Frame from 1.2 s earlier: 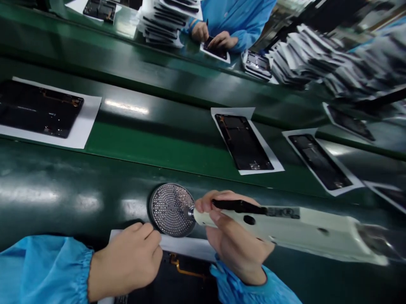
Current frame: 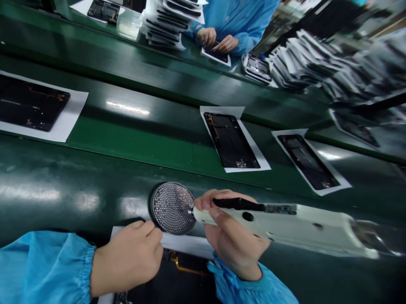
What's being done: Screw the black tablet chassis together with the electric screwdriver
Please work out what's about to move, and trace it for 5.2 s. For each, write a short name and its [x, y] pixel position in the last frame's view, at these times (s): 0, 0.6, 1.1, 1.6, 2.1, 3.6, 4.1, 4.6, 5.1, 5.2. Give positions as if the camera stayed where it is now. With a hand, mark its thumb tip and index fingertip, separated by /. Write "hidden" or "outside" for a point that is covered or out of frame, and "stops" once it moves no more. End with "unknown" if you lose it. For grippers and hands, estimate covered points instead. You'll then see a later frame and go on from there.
pale green electric screwdriver: [282, 226] [279, 226] [279, 226] [279, 226] [308, 241] [269, 302] [268, 303] [307, 257] [286, 241] [286, 241]
left hand: [153, 250]/[150, 251] [154, 251]/[150, 252] [154, 249]/[149, 252] [154, 249]/[150, 254] [152, 250]/[147, 252] [169, 269]/[162, 260] [168, 271]/[163, 261] [169, 269]/[173, 252] [169, 266]/[172, 250] [169, 265]/[171, 251]
right hand: [212, 208]/[222, 199] [212, 208]/[221, 199] [211, 208]/[220, 202] [212, 208]/[221, 200] [230, 216]/[241, 204] [203, 261]/[209, 252] [199, 263]/[203, 257] [235, 226]/[250, 218] [219, 217]/[228, 209] [219, 217]/[228, 209]

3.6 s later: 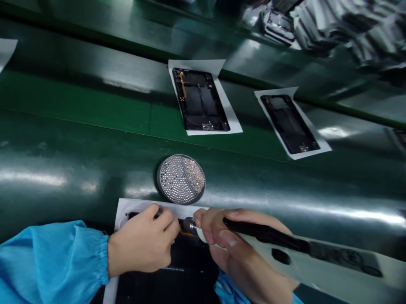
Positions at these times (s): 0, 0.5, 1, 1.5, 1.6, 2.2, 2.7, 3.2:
pale green electric screwdriver: [317, 266] [309, 267] [366, 213] [331, 198] [330, 198] [324, 199] [330, 264] [294, 263]
left hand: [175, 240]/[168, 233] [175, 242]/[168, 234] [176, 241]/[179, 225] [176, 237]/[178, 223] [176, 237]/[178, 224] [175, 237]/[177, 223] [171, 237]/[165, 230] [172, 235]/[165, 234]
right hand: [222, 229]/[234, 218] [215, 231]/[223, 224] [259, 189]/[283, 177] [237, 183]/[252, 171] [237, 183]/[252, 171] [232, 182]/[243, 174] [223, 229]/[235, 218] [207, 232]/[215, 222]

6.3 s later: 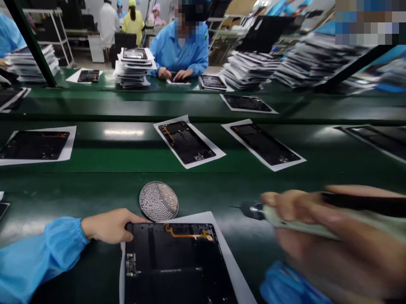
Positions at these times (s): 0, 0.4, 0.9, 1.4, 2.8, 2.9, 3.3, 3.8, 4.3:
pale green electric screwdriver: [349, 224] [220, 184] [222, 184] [228, 185] [317, 221] [318, 221] [325, 221] [337, 222] [360, 202]
black tablet chassis on white sheet: [174, 266] [190, 282] [224, 302] stops
left hand: [132, 243]/[159, 238] [145, 238]/[147, 241] [165, 236]/[164, 240] [171, 237]/[170, 241] [221, 236]/[215, 239] [223, 237]/[217, 240] [231, 246]/[223, 243] [242, 248]/[232, 246] [251, 246]/[248, 233]
right hand: [276, 202]/[295, 191] [185, 190]/[187, 179] [190, 190]/[191, 179] [194, 189]/[197, 181] [255, 217]/[261, 207] [257, 218]/[262, 207] [262, 221]/[269, 208] [269, 221]/[277, 211] [297, 202]/[306, 190]

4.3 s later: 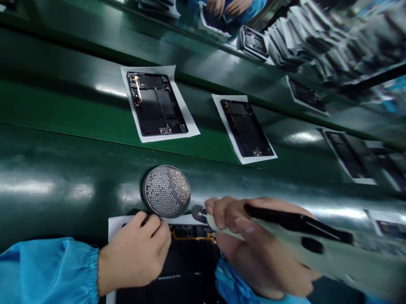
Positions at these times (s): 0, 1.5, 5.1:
pale green electric screwdriver: [333, 253] [380, 254] hidden
left hand: [166, 246]/[170, 230] [199, 242]/[195, 232] unknown
right hand: [233, 219]/[256, 208] [278, 226]/[300, 216] unknown

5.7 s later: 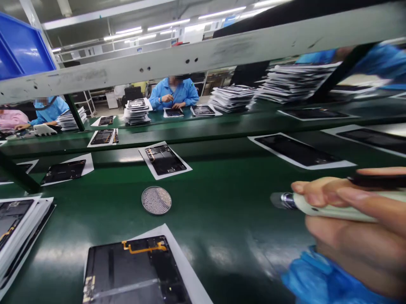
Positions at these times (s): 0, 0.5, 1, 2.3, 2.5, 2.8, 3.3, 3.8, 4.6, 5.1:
pale green electric screwdriver: [362, 203] [226, 173] [199, 176] [241, 211] [242, 211] [245, 212] [254, 216] [257, 185] [240, 181] [252, 213]
black tablet chassis on white sheet: [133, 274] [172, 233] [174, 222] [204, 246] stops
right hand: [331, 190]/[367, 177] [191, 179]/[196, 172] [182, 185]/[182, 178] [214, 216]/[213, 206] [219, 219]/[215, 208] [221, 220]/[218, 208] [226, 223]/[224, 214] [230, 193]/[231, 186] [215, 188]/[218, 184] [228, 220]/[226, 210]

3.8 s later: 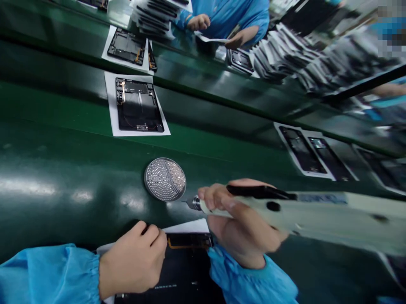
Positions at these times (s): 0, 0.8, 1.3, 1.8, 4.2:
pale green electric screwdriver: [308, 215] [252, 184] [266, 268] [251, 268] hidden
black tablet chassis on white sheet: [139, 106] [139, 106] [139, 106] [139, 106] [63, 87]
left hand: [166, 256]/[163, 243] [161, 255]/[163, 240] [160, 247]/[161, 237] [160, 248]/[159, 240] [51, 72]/[39, 63]
right hand: [223, 200]/[236, 191] [197, 177]/[205, 174] [200, 242]/[208, 234] [188, 242]/[193, 233] unknown

